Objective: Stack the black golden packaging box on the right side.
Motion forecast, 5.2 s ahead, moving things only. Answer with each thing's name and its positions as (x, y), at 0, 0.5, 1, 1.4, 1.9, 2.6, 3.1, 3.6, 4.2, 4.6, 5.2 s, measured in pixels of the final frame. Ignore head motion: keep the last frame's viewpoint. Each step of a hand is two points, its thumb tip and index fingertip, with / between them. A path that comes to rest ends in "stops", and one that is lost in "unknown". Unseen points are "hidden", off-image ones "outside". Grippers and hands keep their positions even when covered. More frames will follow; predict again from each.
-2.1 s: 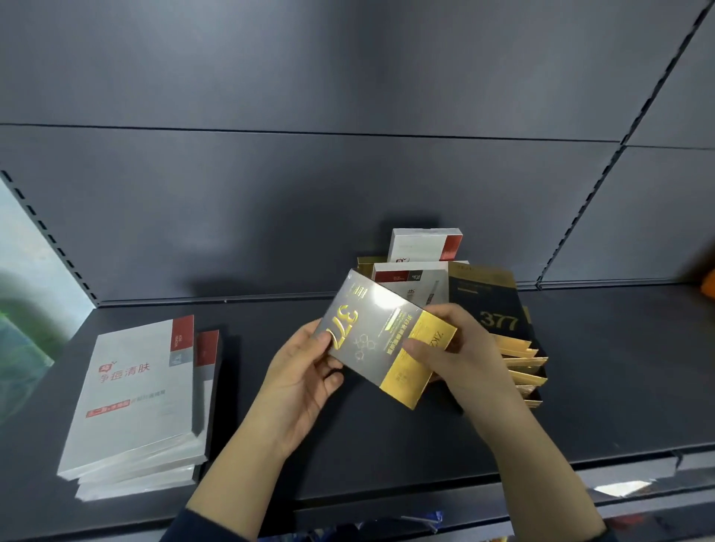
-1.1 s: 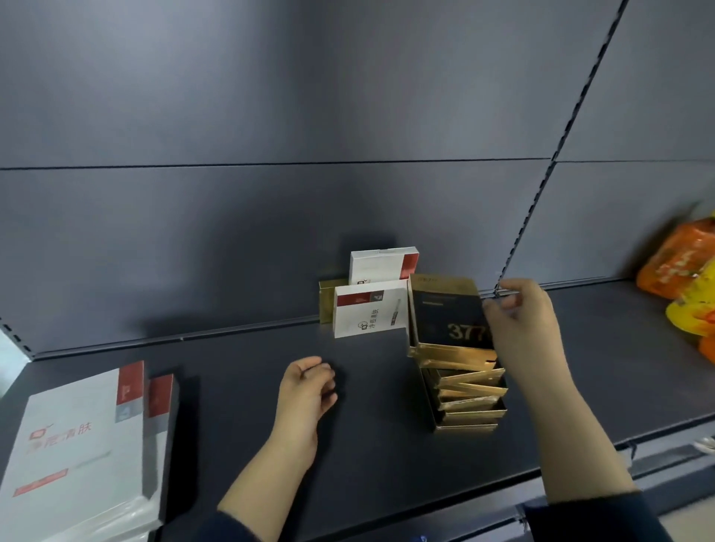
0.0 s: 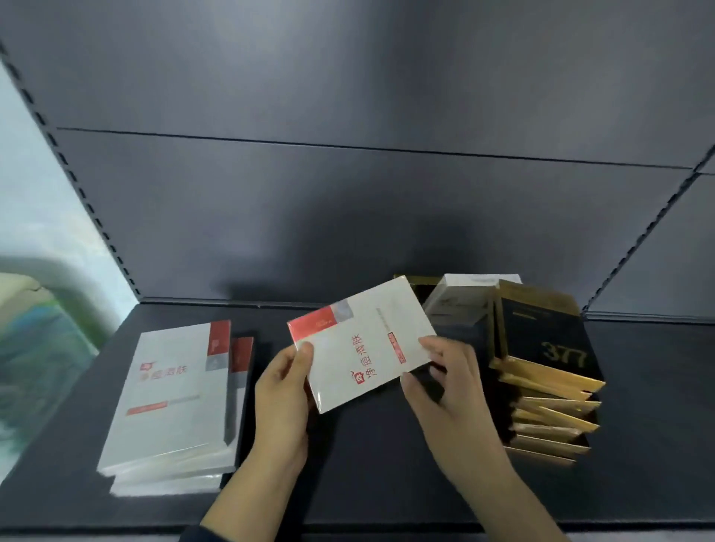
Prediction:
black and gold 377 box: (420, 287) (420, 287) (420, 287) (420, 287) (420, 287) (420, 287) (420, 287) (420, 287) (420, 287) (435, 294) (412, 273)
white and red skincare box: (363, 343) (319, 354) (274, 352) (168, 384) (178, 382) (178, 382) (178, 382) (178, 382) hidden hidden hidden
white and red skincare box: (465, 297) (465, 297) (465, 297) (465, 297) (465, 297) (416, 291) (344, 317) (192, 349) (162, 372) stops
left hand: (309, 346)/(324, 349) (260, 295)/(241, 281) (244, 361)/(250, 342) (133, 387)/(149, 394) (375, 322)/(364, 296) (392, 277)/(391, 288) (316, 287)/(318, 307) (150, 344)/(165, 342) (357, 311)/(324, 272) (424, 305)/(413, 267) (384, 273)/(397, 275)
right hand: (396, 375)/(411, 339) (358, 378)/(347, 380) (299, 394)/(288, 380) (290, 363)/(278, 400) (392, 358)/(370, 384) (457, 381)/(437, 398) (370, 329)/(357, 319) (276, 345)/(257, 360) (375, 341)/(362, 352) (462, 390)/(449, 393) (415, 350)/(402, 342)

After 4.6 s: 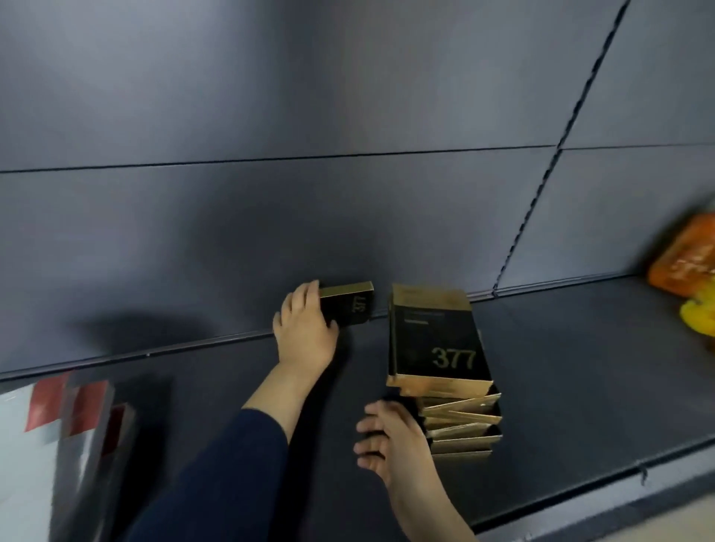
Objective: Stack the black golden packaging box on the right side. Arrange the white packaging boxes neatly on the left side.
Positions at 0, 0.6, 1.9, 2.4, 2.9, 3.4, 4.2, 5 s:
black and gold 377 box: (341, 305) (291, 297) (467, 315) (455, 319) stops
white and red skincare box: (25, 458) (25, 458) (25, 458) (25, 458) (25, 458) (67, 443) (320, 391) (161, 349)
white and red skincare box: hidden hidden hidden hidden hidden outside (331, 481) (304, 493)
white and red skincare box: hidden hidden hidden hidden hidden outside (339, 483) hidden
white and red skincare box: hidden hidden hidden hidden hidden outside (339, 496) hidden
white and red skincare box: outside outside outside outside outside outside (325, 509) (326, 506)
left hand: (332, 319)/(315, 280) (260, 303)/(276, 303) (456, 318)/(449, 332) (347, 258)/(317, 237) outside outside/(36, 474) (314, 411)/(297, 375) (133, 371)/(144, 363)
right hand: (375, 407)/(362, 414) (306, 383)/(293, 376) (489, 316)/(466, 333) (475, 255)/(494, 226) (61, 441)/(110, 384) (55, 481)/(78, 425) (343, 420)/(346, 380) (321, 409)/(361, 363)

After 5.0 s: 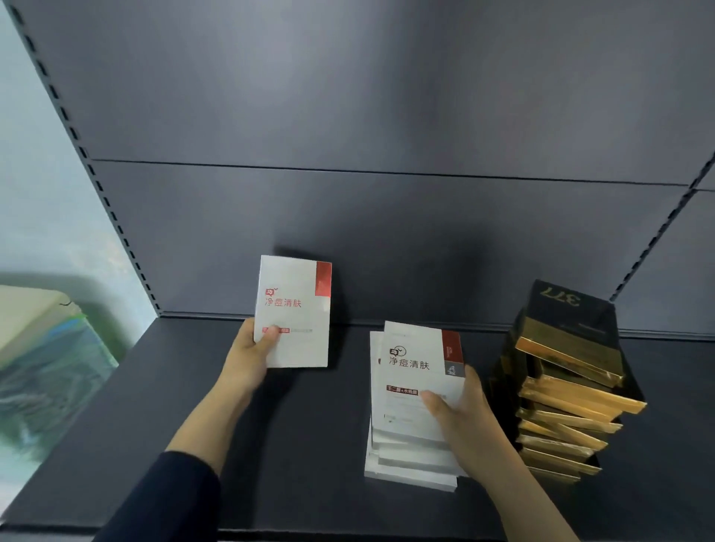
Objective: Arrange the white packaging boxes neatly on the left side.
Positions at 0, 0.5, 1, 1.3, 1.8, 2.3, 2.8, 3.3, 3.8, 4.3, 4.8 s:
white and red skincare box: (418, 382) (418, 382) (420, 382) (407, 383) (356, 348) (282, 332) (293, 311) (291, 268) stops
white and red skincare box: (294, 312) (293, 299) (290, 256) stops
white and red skincare box: (411, 444) (411, 444) (411, 444) (411, 444) (411, 444) (411, 444) (411, 444) (391, 362) (294, 344) (289, 331) (292, 276)
white and red skincare box: hidden hidden hidden hidden hidden (415, 457) (415, 457) (415, 457) (415, 457) (415, 457) (412, 385)
left hand: (273, 324)/(278, 322) (275, 312)/(266, 329) (387, 375)/(363, 365) (393, 391)/(407, 385) (330, 359)/(343, 355) (265, 341)/(269, 343) (280, 319)/(262, 324) (349, 372)/(334, 339) (276, 362)/(276, 346) (276, 341)/(253, 334) (327, 361)/(298, 330)
right hand: (415, 390)/(453, 361) (414, 394)/(447, 364) (416, 391)/(451, 368) (420, 370)/(427, 361) (389, 355)/(383, 333) (410, 387)/(454, 361) (427, 400)/(469, 378) (407, 367)/(436, 327) (405, 381)/(433, 350) (408, 409)/(460, 378) (427, 381)/(442, 356)

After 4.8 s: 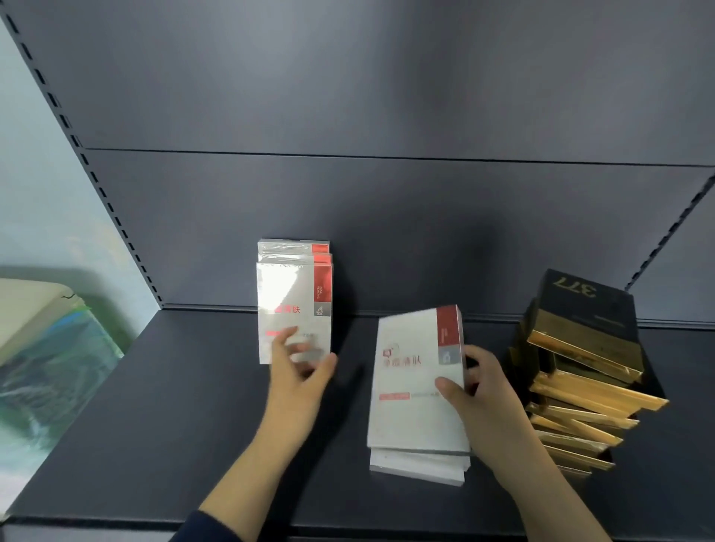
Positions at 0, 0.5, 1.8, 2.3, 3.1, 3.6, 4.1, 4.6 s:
white and red skincare box: (418, 380) (300, 352) (293, 324) (293, 278) stops
white and red skincare box: (421, 458) (421, 458) (423, 399) (379, 374) (287, 354) (292, 337) (289, 290) (289, 290)
white and red skincare box: (417, 473) (417, 473) (417, 473) (417, 473) (417, 473) (417, 473) (414, 414) (318, 387)
left hand: (330, 354)/(301, 324) (294, 375)/(284, 355) (310, 350)/(275, 320) (367, 396)/(355, 368) (278, 374)/(256, 366) (283, 358)/(251, 338) (406, 429)/(388, 404) (294, 393)/(294, 366)
right hand: (434, 376)/(450, 349) (403, 376)/(427, 346) (433, 417)/(472, 379) (395, 401)/(439, 356) (385, 417)/(448, 378) (387, 425)/(447, 382) (416, 404)/(451, 377) (351, 380)/(366, 347)

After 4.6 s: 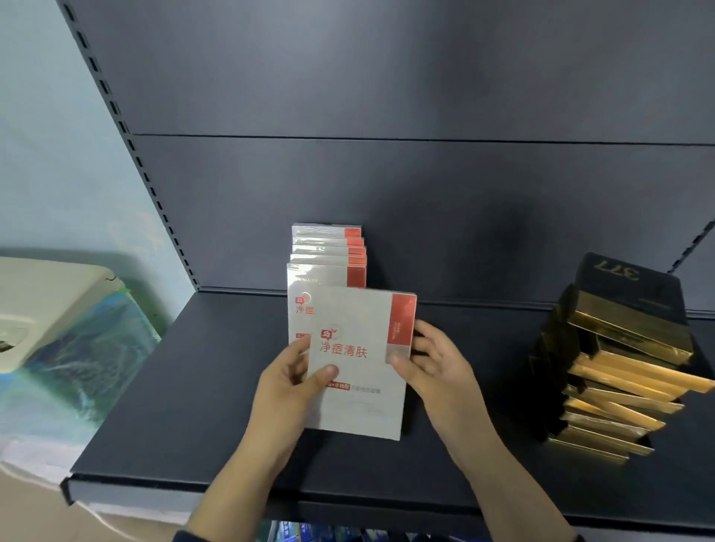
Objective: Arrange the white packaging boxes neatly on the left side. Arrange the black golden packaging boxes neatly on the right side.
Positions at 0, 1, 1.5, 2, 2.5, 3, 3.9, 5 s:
black and gold 377 box: hidden hidden hidden hidden (659, 335) (659, 335) (644, 327) (714, 291)
black and gold 377 box: (631, 304) (631, 304) (631, 304) (637, 304) (643, 253) (553, 257) (455, 281) (620, 240)
white and red skincare box: (357, 362) (324, 328) (306, 331) stops
left hand: (332, 369)/(331, 343) (309, 332)/(297, 315) (404, 302)/(406, 276) (609, 311)/(584, 304) (584, 209)/(568, 170) (527, 288)/(517, 267) (440, 296)/(417, 299) (617, 304)/(578, 258)
right hand: (390, 357)/(404, 325) (433, 390)/(422, 383) (519, 325)/(506, 319) (633, 283)/(615, 259) (631, 256)/(617, 198) (588, 269)/(596, 254) (643, 305)/(653, 276) (678, 272)/(672, 239)

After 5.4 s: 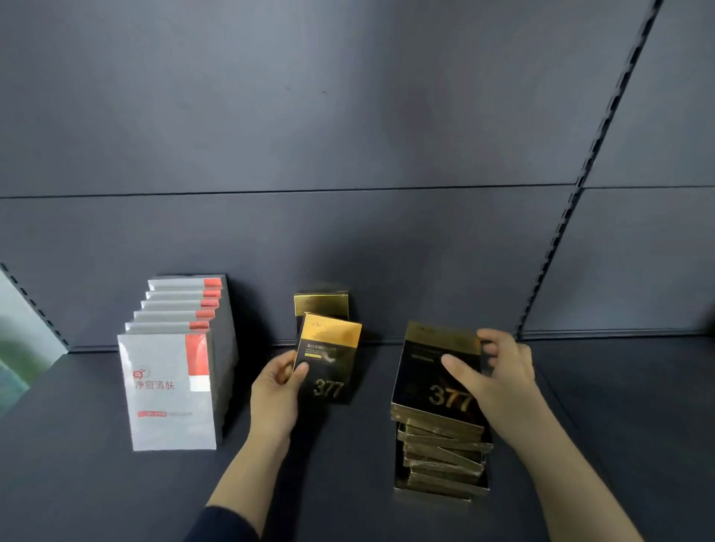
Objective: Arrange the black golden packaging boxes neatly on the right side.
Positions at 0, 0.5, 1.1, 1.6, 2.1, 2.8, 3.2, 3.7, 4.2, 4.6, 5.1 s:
black and gold 377 box: (325, 358) (322, 350) (324, 338) (322, 307) stops
black and gold 377 box: (440, 373) (439, 374) (440, 374) (451, 327) (319, 374) (324, 352) (323, 316) stops
black and gold 377 box: hidden hidden hidden (433, 390) (433, 390) (439, 384) (450, 355) (331, 362) (327, 367) (316, 358) (316, 358)
black and gold 377 box: hidden hidden hidden hidden hidden hidden (443, 412) (443, 412) (449, 395) (461, 384) (347, 368)
left hand: (304, 368)/(307, 354) (299, 354)/(291, 348) (304, 348)/(289, 351) (420, 324)/(393, 284) (298, 386)/(294, 367) (309, 360)/(288, 343) (407, 347)/(384, 306) (316, 378)/(317, 369) (313, 378)/(290, 376) (356, 374)/(342, 346) (335, 386)/(342, 371)
right hand: (443, 359)/(471, 329) (441, 366)/(463, 340) (445, 366)/(464, 342) (465, 317)/(492, 276) (460, 342)/(467, 324) (452, 371)/(474, 345) (469, 338)/(496, 303) (460, 367)/(492, 337) (453, 385)/(488, 354) (476, 363)/(501, 332) (465, 362)/(485, 335)

